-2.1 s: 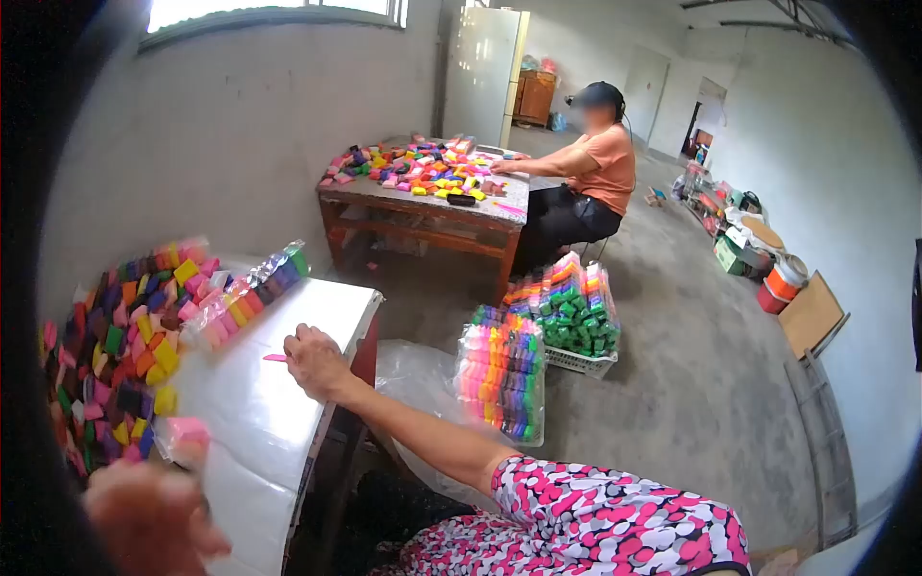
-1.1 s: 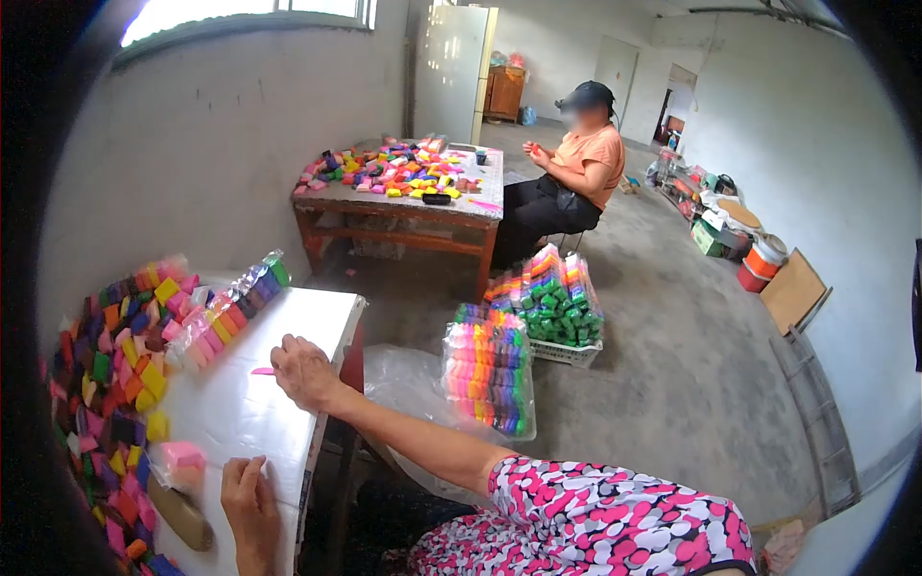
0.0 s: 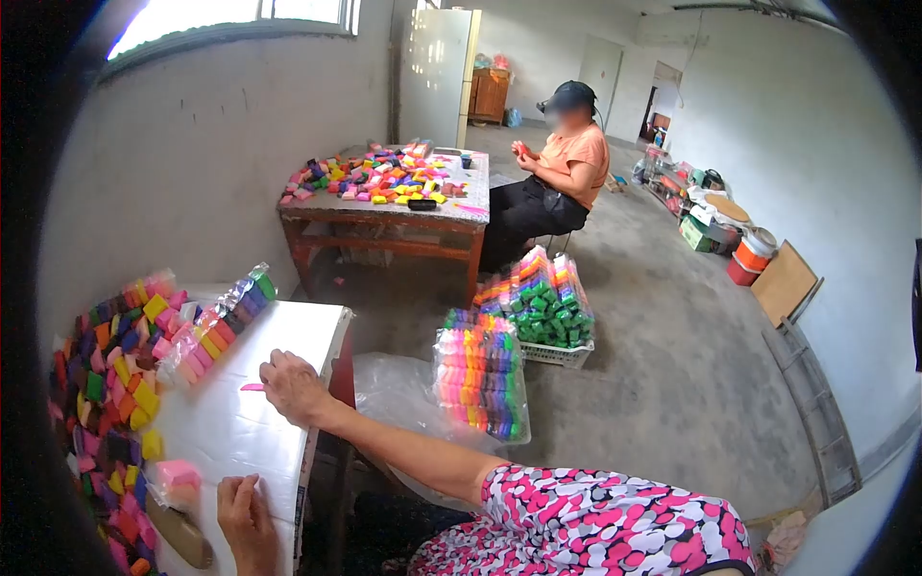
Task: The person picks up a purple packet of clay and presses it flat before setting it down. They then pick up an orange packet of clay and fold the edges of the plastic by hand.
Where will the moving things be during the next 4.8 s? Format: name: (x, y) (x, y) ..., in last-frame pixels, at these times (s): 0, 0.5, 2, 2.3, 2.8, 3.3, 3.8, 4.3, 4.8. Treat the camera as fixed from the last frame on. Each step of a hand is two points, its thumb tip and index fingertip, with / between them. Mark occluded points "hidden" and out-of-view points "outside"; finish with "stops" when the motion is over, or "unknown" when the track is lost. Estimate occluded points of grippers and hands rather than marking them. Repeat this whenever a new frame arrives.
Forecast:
left hand: (251, 495)/(252, 481) (249, 492)/(252, 481) (251, 493)/(253, 480) (252, 493)/(253, 481) (254, 494)/(252, 483) (259, 502)/(253, 487) (207, 519)/(199, 499) unknown

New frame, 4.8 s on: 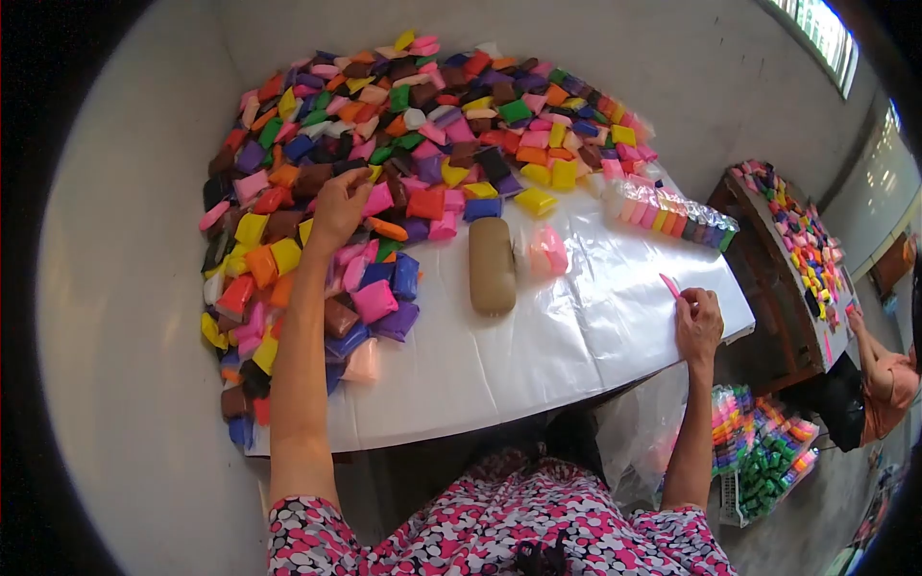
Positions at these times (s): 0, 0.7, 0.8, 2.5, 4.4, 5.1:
left hand: (368, 183)/(367, 172) (372, 197)/(372, 186) (371, 197)/(372, 187) (717, 507)/(869, 267) (472, 254)/(504, 203) unknown

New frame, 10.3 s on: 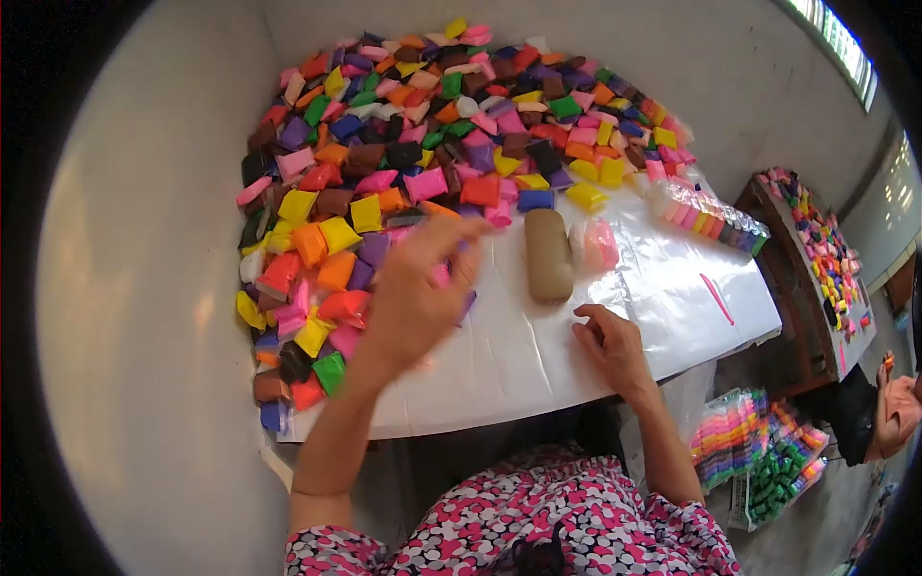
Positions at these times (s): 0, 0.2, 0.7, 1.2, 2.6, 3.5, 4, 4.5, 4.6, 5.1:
bright pink clay packet: (377, 181) (377, 181) hidden hidden (617, 303) (616, 306) (630, 309) stops
left hand: (472, 248)/(478, 227) (388, 151)/(388, 140) (388, 180)/(381, 172) (390, 172)/(381, 165) (615, 308)/(620, 296) (620, 309)/(621, 307) (604, 298)/(614, 301) (613, 319)/(614, 315) (611, 319)/(611, 317) (611, 319)/(605, 324)
right hand: (580, 328)/(582, 314) (580, 330)/(582, 316) (581, 330)/(584, 317) (581, 328)/(583, 316) (637, 301)/(637, 300) (636, 298)/(632, 305) (647, 294)/(644, 302) (646, 298)/(643, 307) (645, 299)/(641, 306) (639, 338)/(645, 338)

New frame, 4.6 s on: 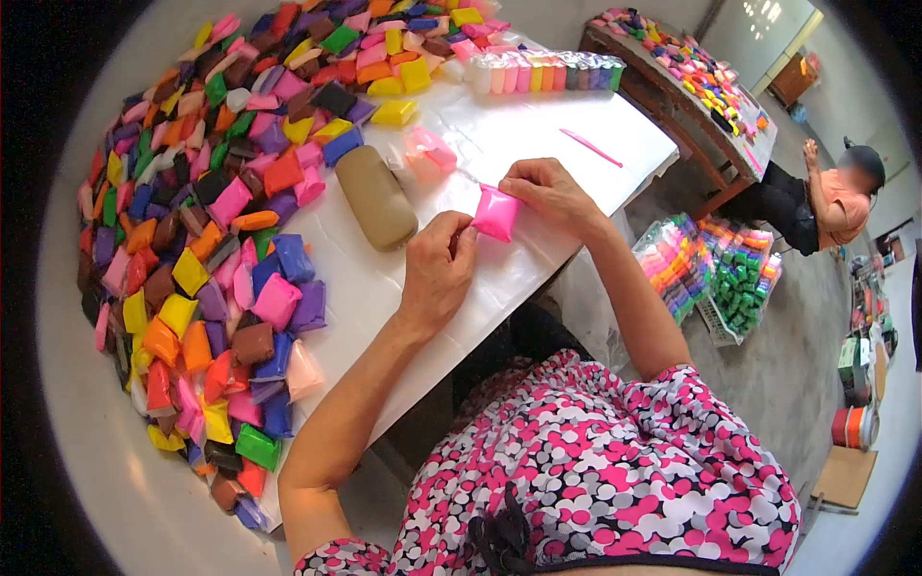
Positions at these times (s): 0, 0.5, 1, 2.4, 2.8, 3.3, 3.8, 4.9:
bright pink clay packet: (497, 213) (489, 215) (490, 211) (494, 216) (494, 219) (494, 222) (497, 205) (450, 133)
left hand: (470, 228)/(471, 226) (470, 228)/(468, 237) (477, 235)/(471, 234) (486, 244)/(474, 248) (482, 243)/(467, 252) (486, 252)/(475, 258) (496, 250)/(481, 253) (492, 251)/(486, 252)
right hand: (501, 186)/(504, 195) (514, 233)/(522, 229) (512, 235)/(524, 231) (514, 242)/(524, 237) (515, 242)/(528, 241) (531, 220)/(541, 210) (482, 217)/(508, 174) (462, 152)/(448, 123)

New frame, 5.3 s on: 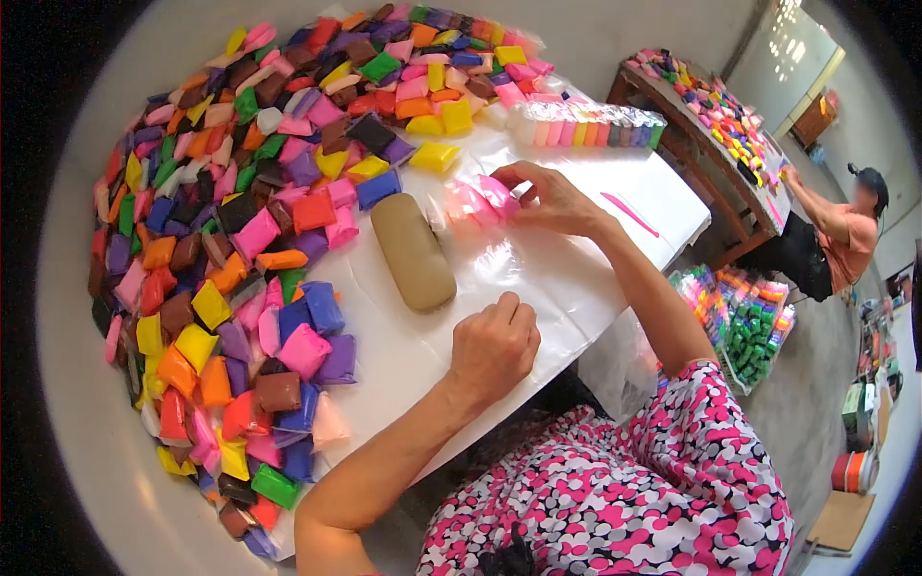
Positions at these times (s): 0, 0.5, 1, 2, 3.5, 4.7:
right hand: (507, 219)/(494, 180) (528, 224)/(515, 180) (540, 218)/(532, 182) (547, 239)/(551, 233) (551, 236)/(552, 228) (548, 240)/(548, 218)

